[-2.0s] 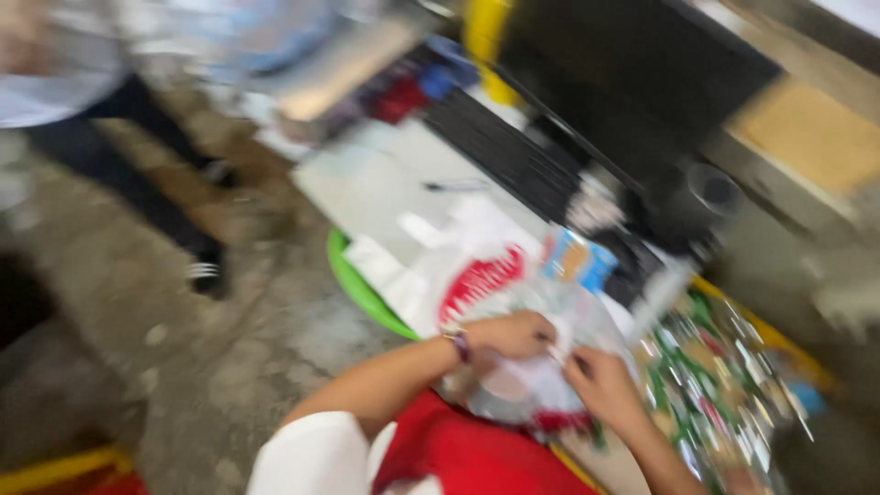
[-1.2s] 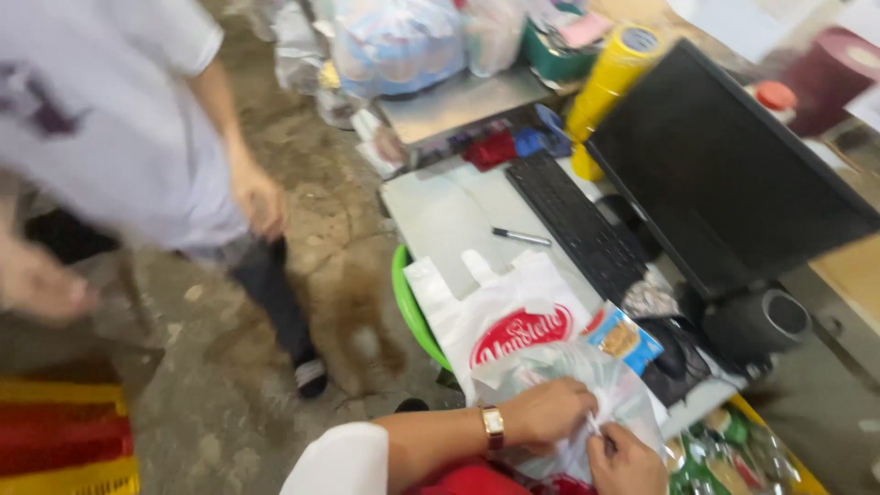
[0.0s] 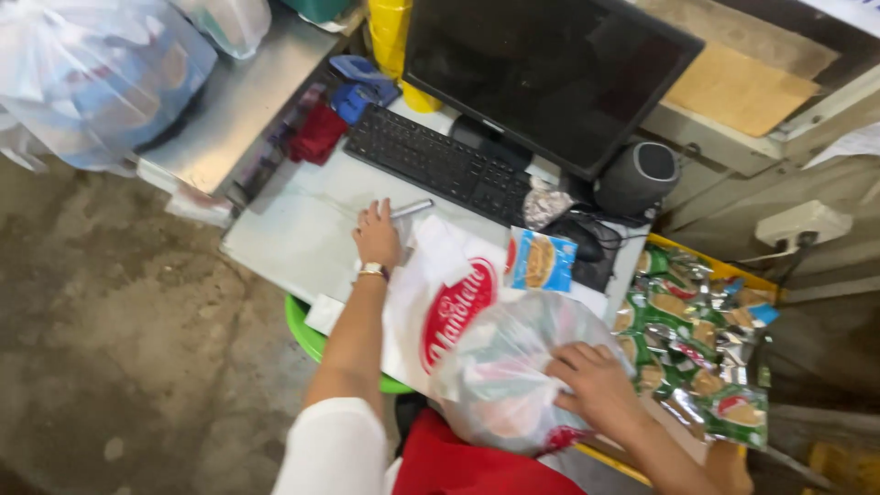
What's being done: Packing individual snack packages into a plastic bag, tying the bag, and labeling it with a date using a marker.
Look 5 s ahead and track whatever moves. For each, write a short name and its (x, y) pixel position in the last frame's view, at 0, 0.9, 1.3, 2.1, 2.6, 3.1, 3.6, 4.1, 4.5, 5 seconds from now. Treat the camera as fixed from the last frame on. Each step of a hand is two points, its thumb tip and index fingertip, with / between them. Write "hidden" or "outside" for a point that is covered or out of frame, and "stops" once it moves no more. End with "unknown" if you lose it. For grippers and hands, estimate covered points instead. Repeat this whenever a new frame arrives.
plastic bag of green snack packs: (525, 371) (497, 363) (497, 363) (496, 370) (501, 291) (494, 276) (494, 273) (492, 275) stops
marker pen: (406, 210) (554, 340) (591, 395) (577, 449) (632, 335) (596, 311) (584, 304) (598, 307) (595, 305) (584, 270)
black marker cap: (412, 252) (503, 353) (545, 419) (449, 456) (448, 366) (446, 348) stops
left hand: (392, 233)/(389, 204) (510, 365)/(507, 359) (554, 431)/(536, 422) (477, 459)/(472, 443) (475, 357)/(462, 363) (473, 336)/(459, 346) (472, 332)/(462, 340) (469, 331)/(457, 343) stops
right hand: (560, 399)/(551, 371) (544, 331)/(531, 343) (597, 367)/(574, 391) (577, 427)/(568, 431) (655, 324)/(627, 334) (548, 284)/(569, 296) (539, 282)/(558, 299) (555, 284)/(569, 300) (553, 284)/(568, 298) (538, 251)/(561, 264)

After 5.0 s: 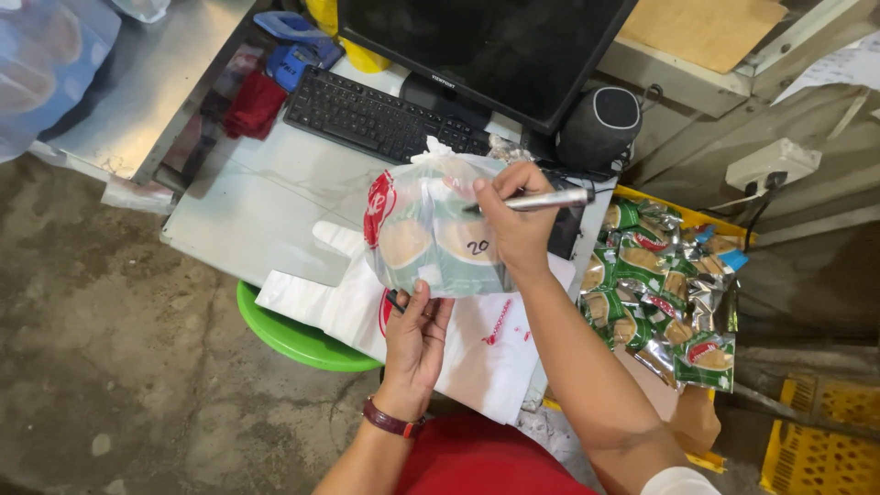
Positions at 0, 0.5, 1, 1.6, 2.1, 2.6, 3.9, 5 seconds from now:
plastic bag of green snack packs: (440, 227) (434, 227) (432, 223) (437, 225) (436, 221) (435, 220) (433, 223) (458, 315)
marker pen: (533, 201) (522, 198) (524, 194) (536, 199) (544, 197) (541, 195) (546, 205) (545, 293)
black marker cap: (395, 301) (394, 299) (389, 297) (384, 297) (383, 296) (380, 294) (375, 298) (377, 348)
left hand: (420, 286)/(408, 300) (418, 284)/(408, 295) (413, 284)/(403, 294) (406, 284)/(395, 301) (406, 285)/(395, 298) (402, 284)/(392, 296) (396, 288)/(386, 299) (388, 331)/(395, 335)
right hand: (483, 184)/(508, 195) (477, 189)/(498, 203) (481, 183)/(502, 194) (492, 189)/(510, 200) (502, 184)/(521, 196) (496, 187)/(514, 197) (510, 186)/(527, 203) (533, 297)/(521, 279)

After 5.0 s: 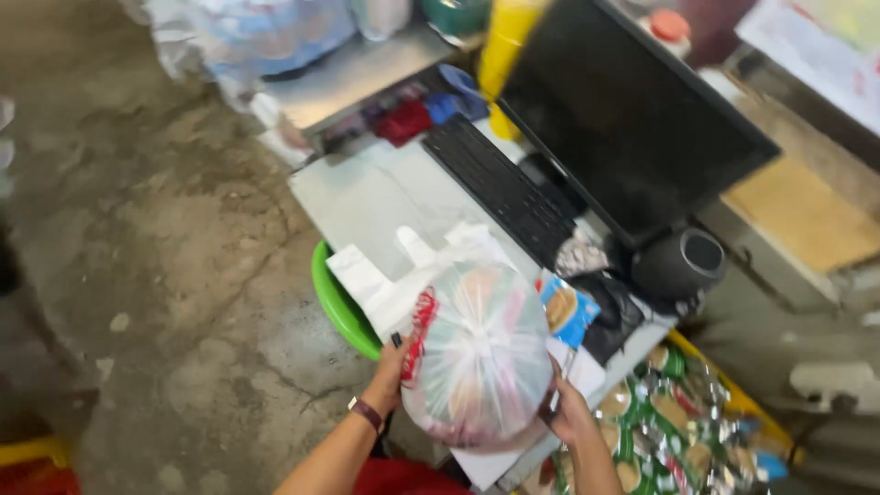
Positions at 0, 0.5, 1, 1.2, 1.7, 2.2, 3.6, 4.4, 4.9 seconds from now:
plastic bag of green snack packs: (476, 352) (340, 293) (138, 180) (88, 103) outside outside outside stops
marker pen: (561, 382) (459, 310) (245, 170) (194, 91) outside outside outside outside outside
black marker cap: (396, 340) (226, 293) (53, 204) (11, 133) hidden hidden outside stops
left hand: (413, 331)/(416, 337) (234, 292)/(247, 288) (56, 210)/(86, 202) (14, 140)/(47, 131) outside outside outside outside outside
right hand: (549, 378)/(545, 358) (442, 319)/(435, 282) (225, 180)/(222, 150) (173, 104)/(168, 76) outside outside outside outside outside

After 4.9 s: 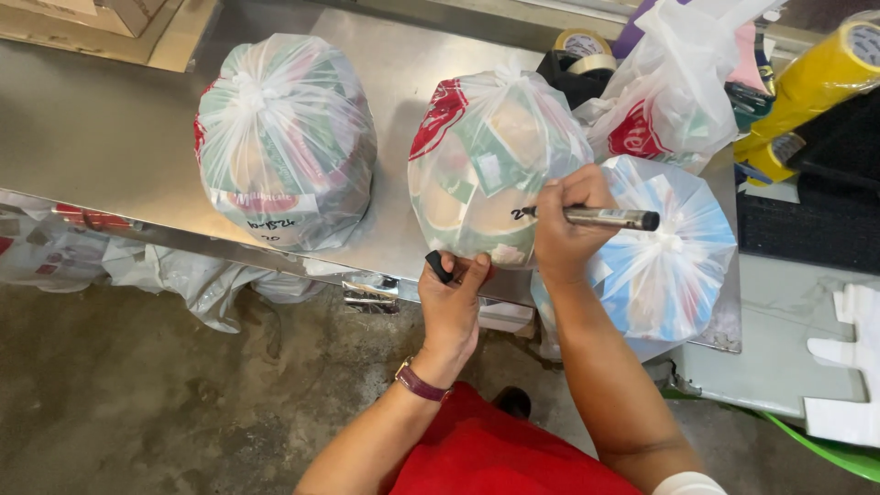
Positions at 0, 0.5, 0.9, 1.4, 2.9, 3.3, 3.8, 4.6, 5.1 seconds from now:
marker pen: (594, 216) (614, 186) (572, 176) (583, 174) (605, 167) (601, 172) (613, 176) (630, 187) (624, 186)
left hand: (480, 258)/(455, 267) (480, 261)/(455, 270) (480, 264)/(455, 273) (477, 263)/(453, 273) (477, 265)/(453, 275) (476, 265)/(452, 276) (470, 267)/(448, 278) stops
right hand: (558, 180)/(568, 208) (569, 155)/(594, 170) (529, 146)/(551, 167) (536, 150)/(555, 171) (565, 140)/(583, 161) (558, 150)/(576, 172) (574, 150)/(593, 169) (587, 156)/(602, 181) (587, 156)/(602, 182)

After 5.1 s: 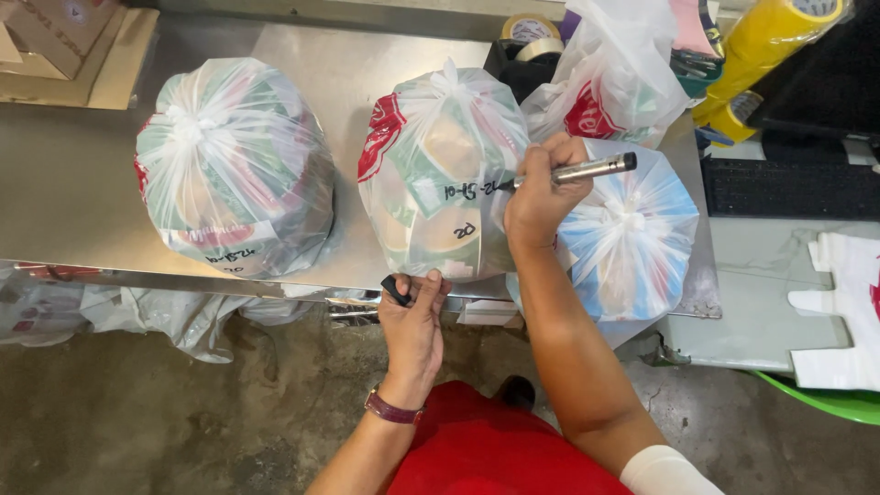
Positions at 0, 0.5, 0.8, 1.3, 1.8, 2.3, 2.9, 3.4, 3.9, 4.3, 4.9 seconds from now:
plastic bag of green snack packs: (443, 172) (440, 184) (426, 204) (403, 162) (419, 173) stops
marker pen: (569, 173) (573, 233) (533, 267) (529, 277) (755, 418) outside outside outside outside outside outside
black marker cap: (396, 290) (372, 303) (357, 319) (359, 286) (585, 404) (850, 463) outside outside outside outside outside
left hand: (431, 276)/(410, 287) (403, 290)/(384, 304) (389, 305)/(371, 316) (389, 275)/(370, 287) (605, 416)/(578, 407) (870, 491)/(842, 467) outside outside outside outside outside
right hand: (529, 148)/(547, 172) (568, 209)/(548, 202) (513, 254)/(503, 214) (508, 269)/(497, 235) (745, 407)/(718, 372) outside outside outside outside outside outside

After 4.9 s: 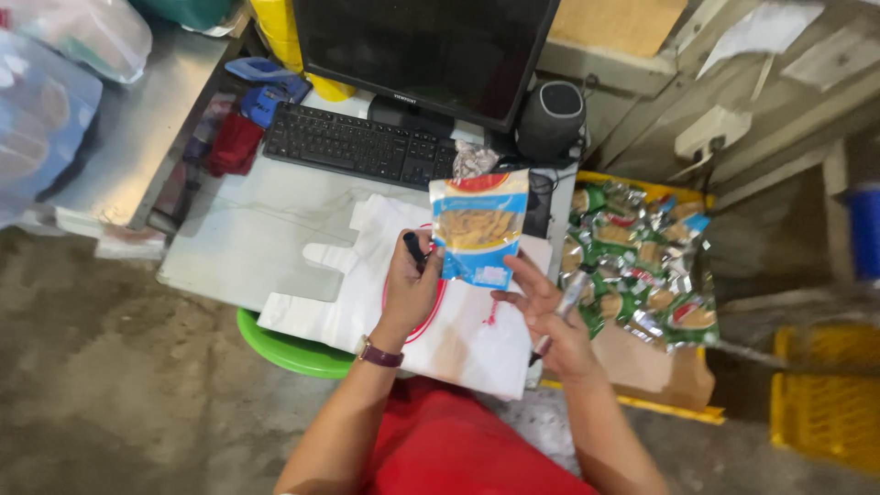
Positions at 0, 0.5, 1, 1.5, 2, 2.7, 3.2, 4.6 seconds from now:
plastic bag of blue snack packs: (41, 127) (41, 127) (41, 127) outside outside outside outside outside
marker pen: (560, 316) (372, 302) (231, 291) (102, 235) (102, 141) outside outside outside
black marker cap: (414, 249) (383, 268) (37, 294) outside outside stops
blue snack packet: (477, 228) (421, 262) stops
left hand: (440, 252)/(427, 252) (385, 277)/(382, 265) (64, 283)/(59, 288) outside outside outside outside outside
right hand: (533, 323)/(515, 276) (512, 267)/(506, 257) (212, 272)/(196, 257) (86, 229)/(75, 220) (96, 128)/(88, 147) outside outside outside

